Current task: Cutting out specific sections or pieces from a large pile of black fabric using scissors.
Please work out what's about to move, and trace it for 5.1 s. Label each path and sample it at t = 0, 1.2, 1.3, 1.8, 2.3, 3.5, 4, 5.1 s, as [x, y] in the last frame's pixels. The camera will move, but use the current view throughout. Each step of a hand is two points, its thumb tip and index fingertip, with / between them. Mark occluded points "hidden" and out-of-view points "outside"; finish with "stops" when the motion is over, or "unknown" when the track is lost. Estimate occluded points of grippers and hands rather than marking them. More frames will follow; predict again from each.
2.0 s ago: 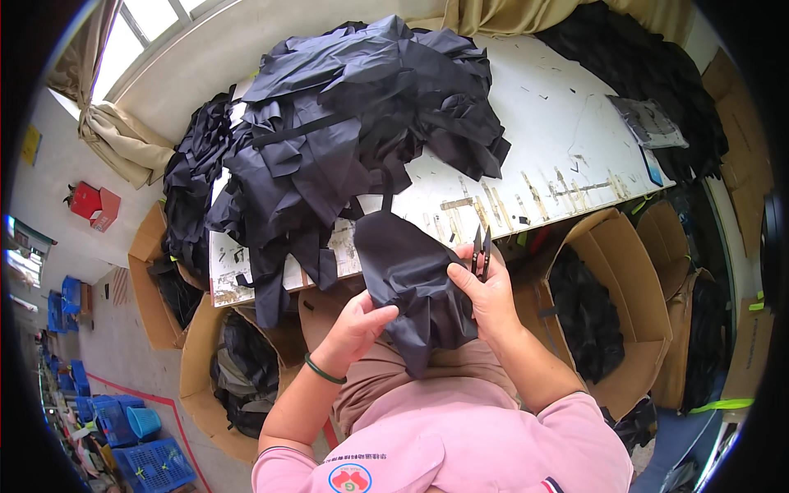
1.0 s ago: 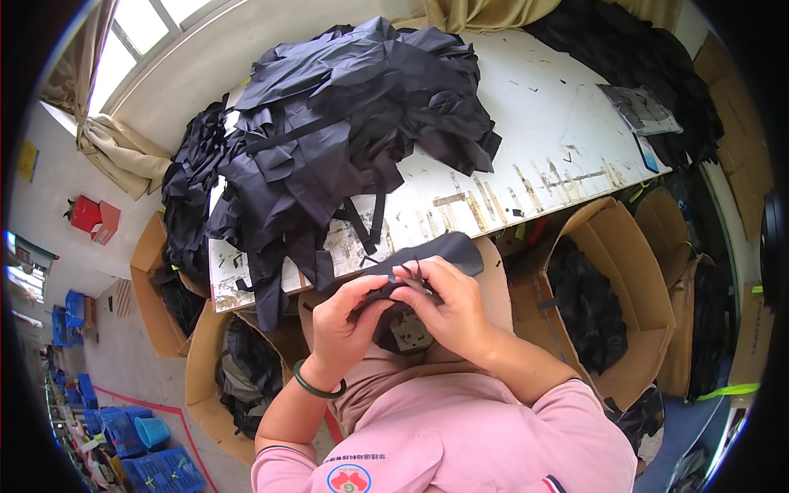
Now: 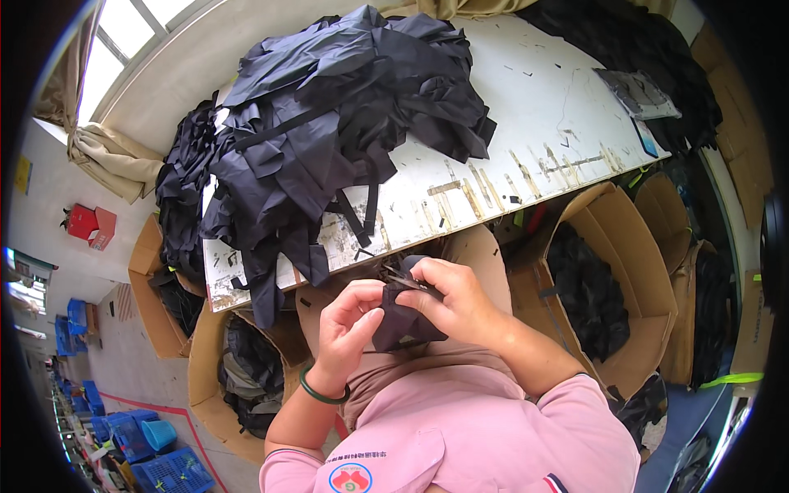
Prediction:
metal thread snips: [407, 280] [419, 275] [424, 278] [408, 323] [400, 322] [408, 318] [416, 329] [423, 333]
black fabric piece with strap: [402, 311] [401, 311] [399, 311] [382, 295] [389, 292] [396, 321] [404, 343] [412, 353]
left hand: [386, 316]/[387, 296] [383, 329]/[372, 333] [381, 325]/[371, 331] [369, 310]/[364, 310] [379, 315]/[372, 315] [379, 334]/[379, 326] [383, 340]/[387, 332] [391, 351]/[396, 343]
right hand: [401, 301]/[413, 286] [420, 287]/[408, 306] [420, 287]/[408, 306] [397, 337]/[414, 334] [388, 341]/[407, 327] [406, 337]/[425, 338] [411, 348]/[431, 333] [418, 350]/[438, 340]

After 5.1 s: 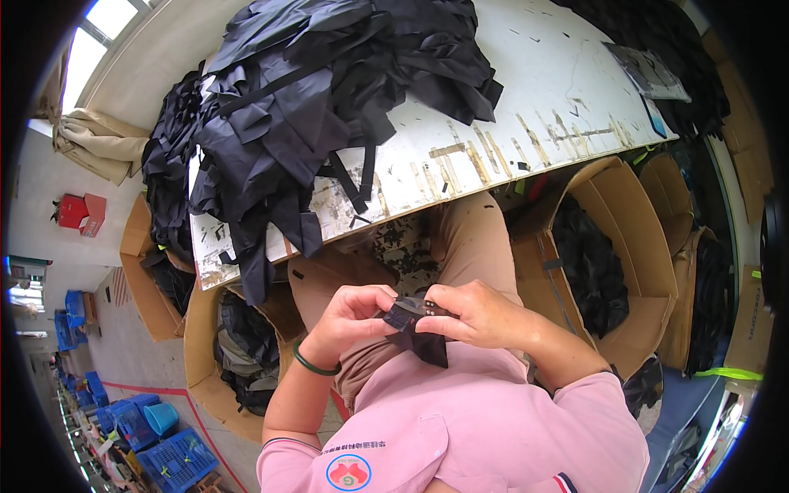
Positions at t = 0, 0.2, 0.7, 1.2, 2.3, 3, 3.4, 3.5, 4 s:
metal thread snips: [427, 308] [432, 307] [435, 329] [431, 333] [428, 302] [447, 279] [630, 245] [653, 267] [622, 276]
black fabric piece with strap: [414, 330] [415, 333] [407, 353] [410, 357] [408, 313] [424, 302] [533, 280] [551, 276] [587, 250]
left hand: [392, 329]/[397, 319] [393, 331]/[399, 322] [384, 348]/[397, 343] [389, 354]/[401, 349] [402, 310]/[402, 302] [413, 304]/[415, 297] [297, 149]/[275, 131] [268, 126]/[241, 114] [346, 53]/[304, 8]
right hand: [422, 328]/[442, 316] [429, 326]/[443, 314] [441, 352]/[455, 328] [437, 354]/[452, 329] [426, 328]/[445, 309] [432, 306]/[446, 286] [621, 244]/[622, 243] [648, 261]/[647, 263] [615, 278]/[618, 277]

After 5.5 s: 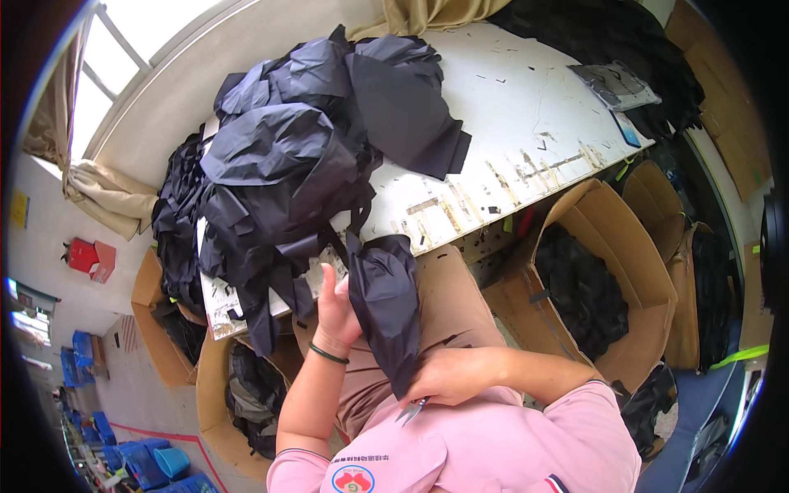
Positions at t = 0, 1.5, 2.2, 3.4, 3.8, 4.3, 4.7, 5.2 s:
metal thread snips: [414, 408] [389, 236] [384, 260] [409, 280] [396, 306] [361, 344] [405, 302] [395, 298]
black fabric piece with strap: [386, 302] [321, 317] [330, 315] [383, 339] [382, 340] [361, 365] [391, 342] [390, 332]
left hand: [338, 265]/[378, 259] [290, 314]/[291, 294] [291, 308]/[297, 285] [374, 330]/[359, 309] [370, 339]/[360, 328] [357, 340]/[366, 329] [372, 330]/[371, 309] [376, 337]/[367, 335]
right hand: [428, 402]/[411, 403] [356, 255]/[352, 234] [362, 288]/[365, 269] [377, 313]/[390, 281] [379, 329]/[377, 288] [382, 368]/[377, 357] [390, 323]/[393, 312] [380, 321]/[382, 318]

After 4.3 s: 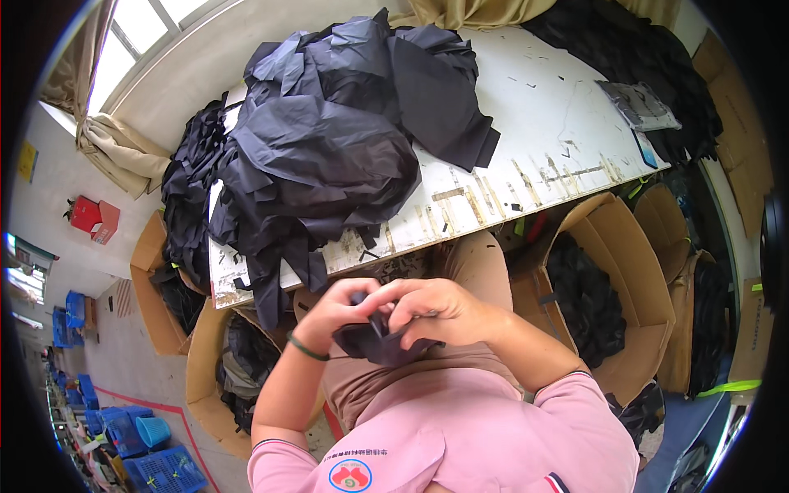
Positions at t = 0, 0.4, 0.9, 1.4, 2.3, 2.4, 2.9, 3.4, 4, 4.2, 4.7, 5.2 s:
metal thread snips: [386, 317] [433, 280] [422, 276] [423, 275] [411, 312] [407, 313] [408, 309] [409, 310] [411, 311] [412, 311] [413, 313] [423, 309]
black fabric piece with strap: [380, 340] [413, 320] [412, 310] [412, 325] [397, 286] [396, 286] [400, 286] [400, 287] [402, 289] [406, 291] [406, 294] [404, 314]
left hand: [377, 315]/[385, 306] [392, 307]/[394, 285] [396, 314]/[389, 310] [401, 320]/[394, 317] [382, 304]/[369, 303] [382, 304]/[369, 304] [388, 311]/[380, 309] [392, 315]/[382, 311] [392, 317]/[384, 314] [397, 319]/[389, 316] [397, 322]/[390, 317] [393, 324]/[388, 319]
right hand: [404, 344]/[401, 331] [415, 299]/[420, 289] [405, 297]/[405, 294] [408, 301]/[407, 293] [409, 324]/[411, 331] [405, 324]/[409, 334] [395, 325]/[410, 318] [399, 324]/[412, 318] [402, 325]/[413, 321] [401, 325]/[413, 319] [402, 327]/[413, 321] [417, 322]/[428, 323]

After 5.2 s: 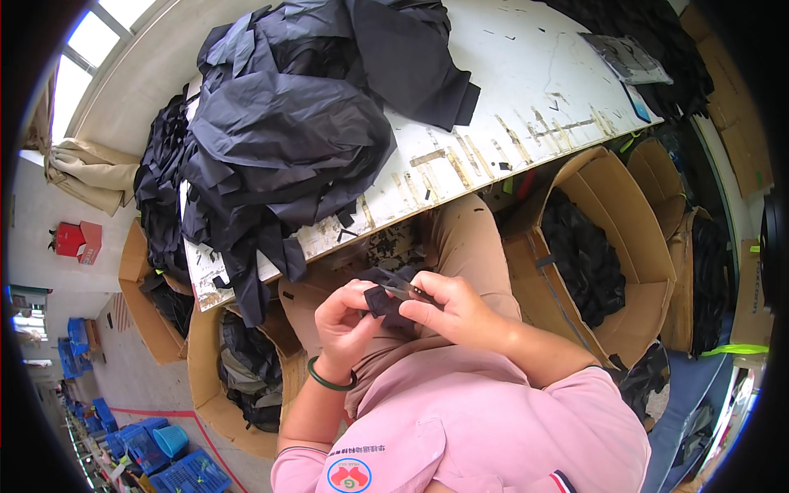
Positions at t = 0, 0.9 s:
metal thread snips: [409, 292] [415, 307]
black fabric piece with strap: [390, 299] [400, 314]
left hand: [379, 312]/[371, 308] [388, 329]/[388, 321]
right hand: [403, 309]/[417, 307] [414, 329]/[434, 309]

